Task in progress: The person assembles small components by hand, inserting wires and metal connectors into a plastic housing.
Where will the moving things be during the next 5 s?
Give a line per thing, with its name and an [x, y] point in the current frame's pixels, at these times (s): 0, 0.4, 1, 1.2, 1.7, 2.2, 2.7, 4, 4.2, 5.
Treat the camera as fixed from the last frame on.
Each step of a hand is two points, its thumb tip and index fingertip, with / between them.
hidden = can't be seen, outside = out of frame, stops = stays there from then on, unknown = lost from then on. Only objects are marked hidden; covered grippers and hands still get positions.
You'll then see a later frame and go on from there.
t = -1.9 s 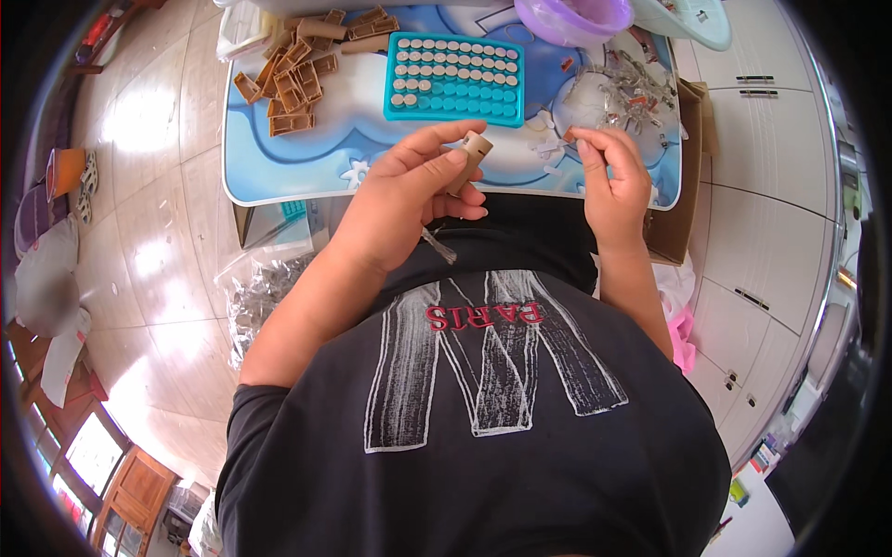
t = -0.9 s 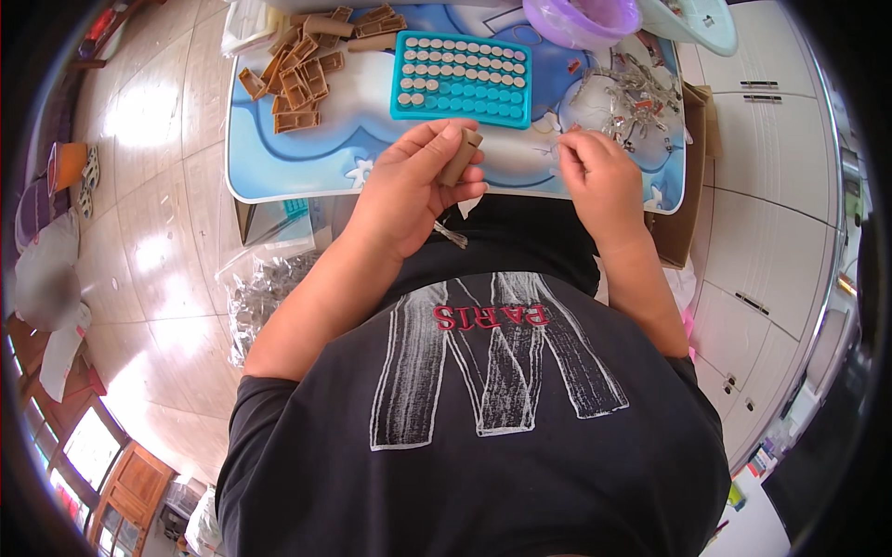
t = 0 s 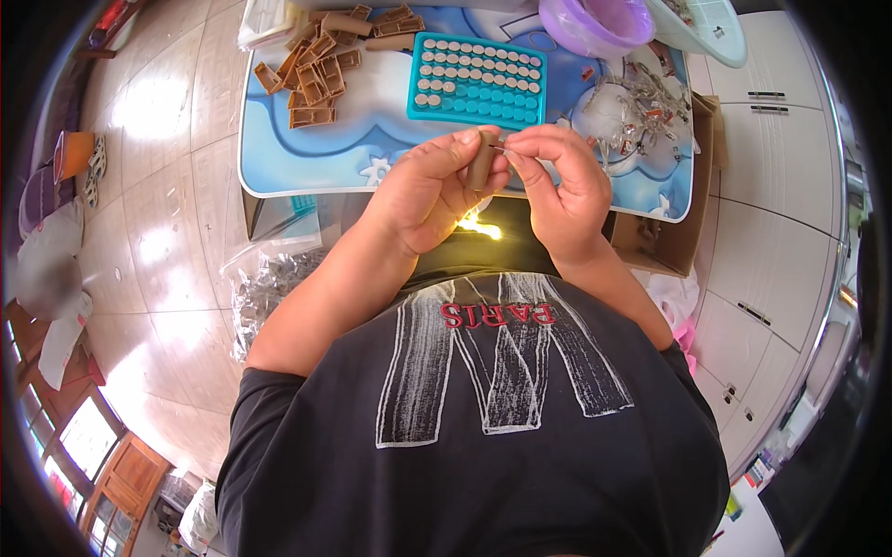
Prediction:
brown cork-shaped light with wire bundle: [481, 160] [484, 160] [484, 162] [483, 165] [726, 205] hidden hidden hidden hidden hidden
LED wire bundle with small circuit board: hidden hidden hidden hidden hidden hidden hidden [546, 266] [539, 259] [470, 257]
left hand: [466, 132]/[498, 134] [472, 132]/[505, 139] [476, 137]/[500, 148] [473, 135]/[494, 149] [357, 77]/[331, 73] [301, 67]/[290, 64] [469, 292]/[483, 270] [521, 169]/[517, 162] [512, 162]/[511, 165] [483, 145]/[515, 166]
right hand: [516, 153]/[522, 147] [507, 150]/[515, 144] [505, 151]/[514, 147] [506, 155]/[514, 146] [760, 219]/[730, 176] [684, 220]/[687, 218] [629, 137]/[631, 124] [511, 195]/[515, 208] [508, 195]/[512, 213] [541, 160]/[549, 156]

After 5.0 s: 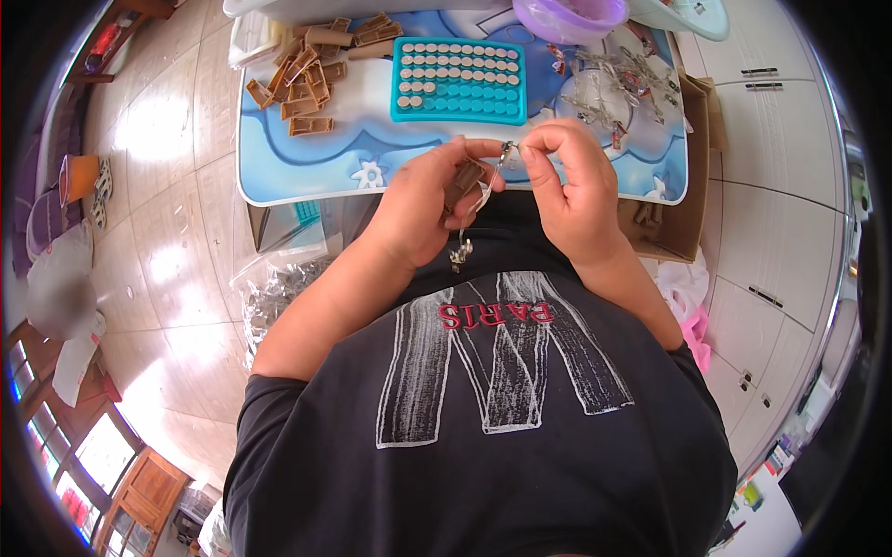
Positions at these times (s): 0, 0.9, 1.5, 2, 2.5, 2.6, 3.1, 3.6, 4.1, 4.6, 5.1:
brown plastic housing half: [464, 182] [470, 181] [464, 170] [442, 145] [445, 145] [446, 146] [423, 149] [417, 151] stops
LED wire bundle with small circuit board: [461, 251] [440, 256] [438, 249] [482, 229] [471, 219] [469, 216] [465, 209] [456, 209] [446, 206] [444, 206] [439, 205]
silver button battery: [417, 100] [417, 100] [417, 100] [417, 100] [417, 100] [417, 100] [417, 100] [417, 100] [413, 120] [409, 142] [409, 143]
left hand: [467, 141]/[501, 159] [453, 139]/[489, 131] [459, 142]/[482, 132] [428, 121]/[434, 100] [435, 123]/[444, 110] [434, 125]/[446, 114] [406, 124]/[421, 111] [398, 128]/[421, 123] [386, 132]/[412, 128] [390, 130]/[413, 122] [394, 134]/[413, 124]
right hand: [524, 149]/[531, 145] [493, 153]/[503, 150] [491, 153]/[506, 153] [464, 187]/[480, 172] [471, 191]/[458, 172] [472, 193]/[454, 173] [588, 171]/[606, 156] [537, 111]/[542, 102] [435, 105]/[432, 96] [424, 142]/[431, 135] [423, 143]/[429, 135]

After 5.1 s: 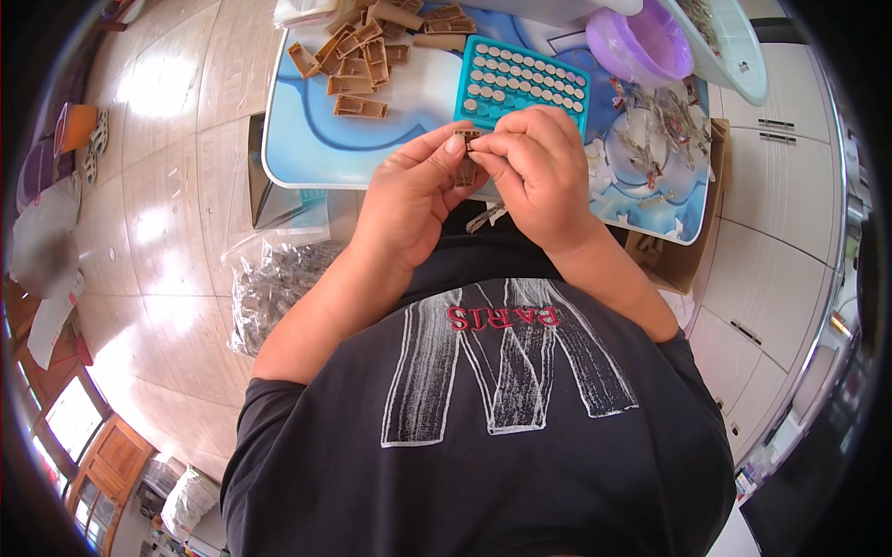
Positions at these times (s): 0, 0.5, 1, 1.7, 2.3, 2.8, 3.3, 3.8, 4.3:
brown plastic housing half: [466, 157] [466, 153] [467, 154] [468, 154] [468, 156] [459, 159] [447, 163] [448, 167] [439, 166]
LED wire bundle with small circuit board: [486, 217] [496, 211] [491, 216] [497, 210] [492, 215] [482, 219] [483, 227] [476, 236] [476, 226]
silver button battery: [471, 104] [474, 109] [470, 139] [472, 143] hidden hidden hidden hidden hidden
silver button battery: [499, 95] [499, 95] [499, 95] [499, 95] [472, 135] hidden hidden hidden hidden
left hand: [455, 136]/[471, 128] [452, 130]/[470, 125] [453, 129]/[473, 125] [456, 131]/[475, 127] [456, 131]/[478, 127] [452, 130]/[474, 128] [438, 133]/[459, 136] [440, 136]/[463, 137] [431, 135]/[452, 137]
right hand: [482, 151]/[493, 145] [488, 107]/[494, 104] [485, 139]/[498, 134] [524, 92]/[524, 79] [486, 137]/[497, 130] [473, 142]/[472, 132] [448, 25]/[445, 4] [323, 45]/[325, 44] [313, 54]/[307, 47]

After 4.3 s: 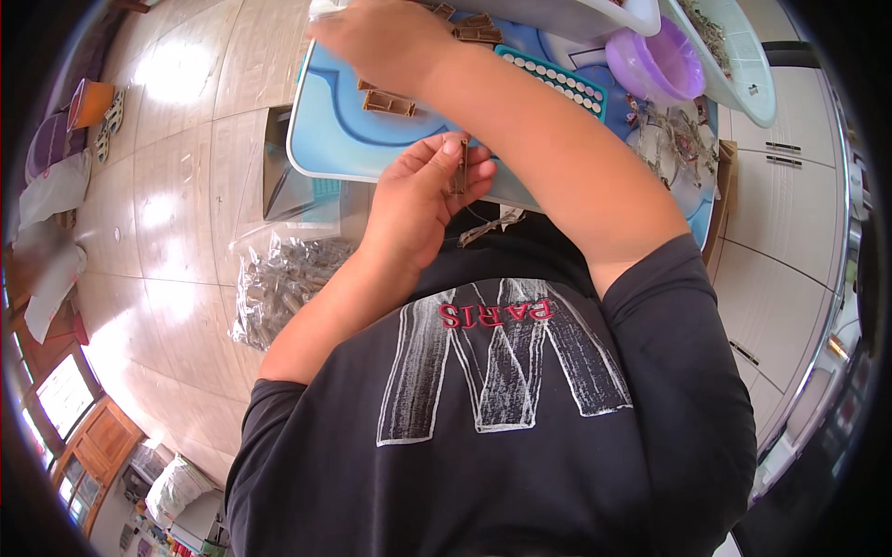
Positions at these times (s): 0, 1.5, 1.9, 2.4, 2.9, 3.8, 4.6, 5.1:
brown plastic housing half: [459, 167] [513, 184] [513, 182] [526, 186] [568, 202] [533, 190] stops
brown plastic housing cover half: hidden [530, 188] [525, 182] [534, 181] [571, 196] [540, 187] stops
LED wire bundle with small circuit board: [491, 227] [524, 252] [526, 254] [522, 240] [513, 243] [496, 249] [510, 254] [521, 258]
left hand: [453, 136]/[473, 140] [495, 142]/[536, 150] [498, 148]/[537, 147] [541, 194]/[536, 142] [550, 211]/[547, 187] [532, 169]/[546, 164] [531, 165]/[548, 167] [526, 163]/[552, 168]
right hand: [345, 50]/[338, 43] [512, 222]/[541, 152] [507, 222]/[536, 150] [544, 201]/[570, 149] [592, 205]/[585, 180] [612, 198]/[617, 187] [621, 162]/[625, 154] [570, 198]/[579, 191]

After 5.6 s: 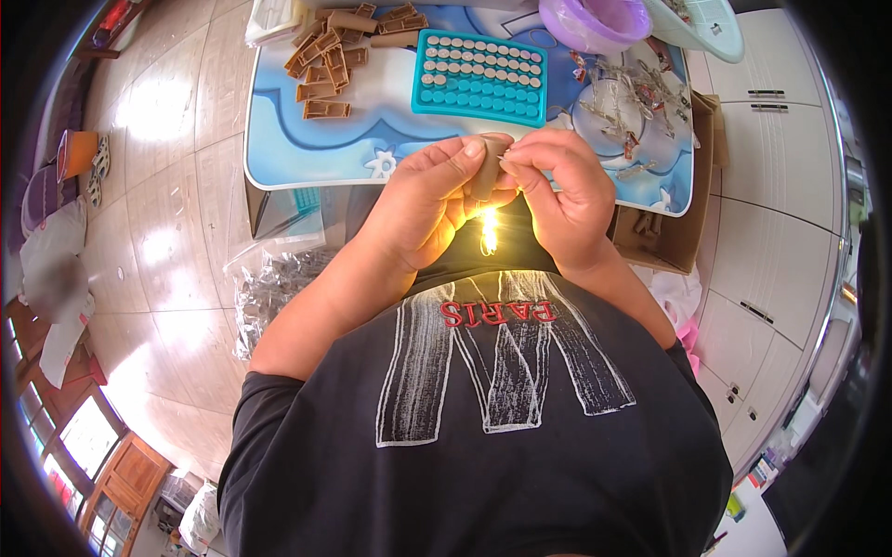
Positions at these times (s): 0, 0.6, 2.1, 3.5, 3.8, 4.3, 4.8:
brown plastic housing half: [485, 167] [487, 171] [746, 249] hidden hidden hidden hidden
brown plastic housing cover half: [489, 166] [492, 168] [748, 246] hidden hidden hidden hidden
LED wire bundle with small circuit board: [489, 231] [489, 236] [713, 287] hidden hidden hidden hidden
LED wire bundle with small circuit board: hidden hidden hidden [555, 209] [511, 227] [501, 214] [513, 216]
left hand: [474, 138]/[506, 145] [475, 145]/[506, 150] [326, 96]/[289, 96] [514, 146]/[524, 140] [509, 161]/[520, 157] [504, 170]/[502, 140] [499, 185]/[506, 154]
right hand: [513, 163]/[519, 157] [512, 158]/[519, 155] [769, 251]/[753, 235] [569, 174]/[571, 176] [538, 189]/[543, 178] [534, 177]/[541, 166] [526, 177]/[534, 166]

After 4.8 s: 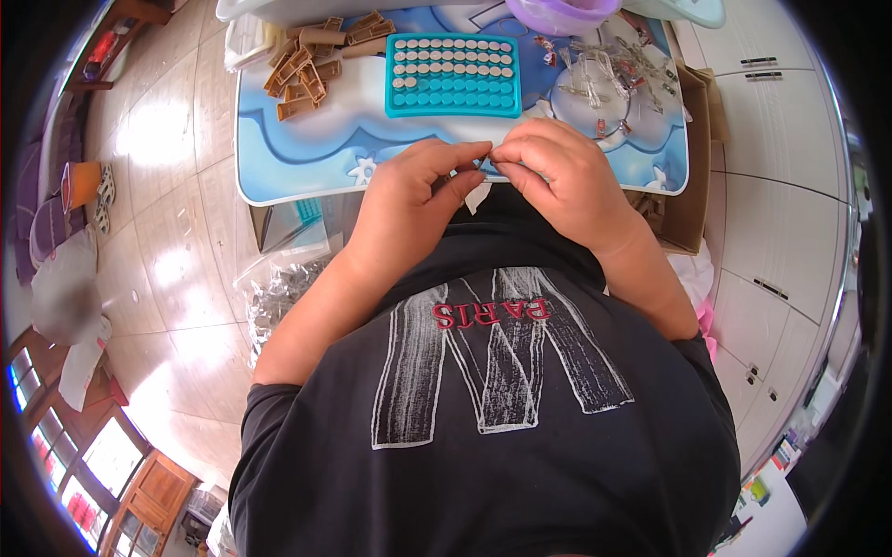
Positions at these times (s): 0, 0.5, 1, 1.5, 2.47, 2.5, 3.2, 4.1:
brown plastic housing half: hidden hidden hidden [401, 161] [464, 175] [464, 175] [454, 173] [439, 150]
LED wire bundle with small circuit board: [495, 209] [508, 209] [522, 210] [502, 240] [472, 219] [473, 219] [468, 232] [455, 217]
left hand: [478, 179]/[482, 148] [474, 173]/[485, 143] [497, 188]/[495, 175] [386, 114]/[420, 108] [442, 135]/[483, 130] [443, 135]/[483, 130] [448, 138]/[472, 122] [420, 124]/[435, 97]
right hand: [504, 169]/[511, 157] [504, 167]/[511, 155] [529, 137]/[539, 136] [512, 166]/[520, 159] [481, 154]/[489, 149] [481, 154]/[490, 150] [476, 164]/[485, 154] [459, 192]/[455, 180]

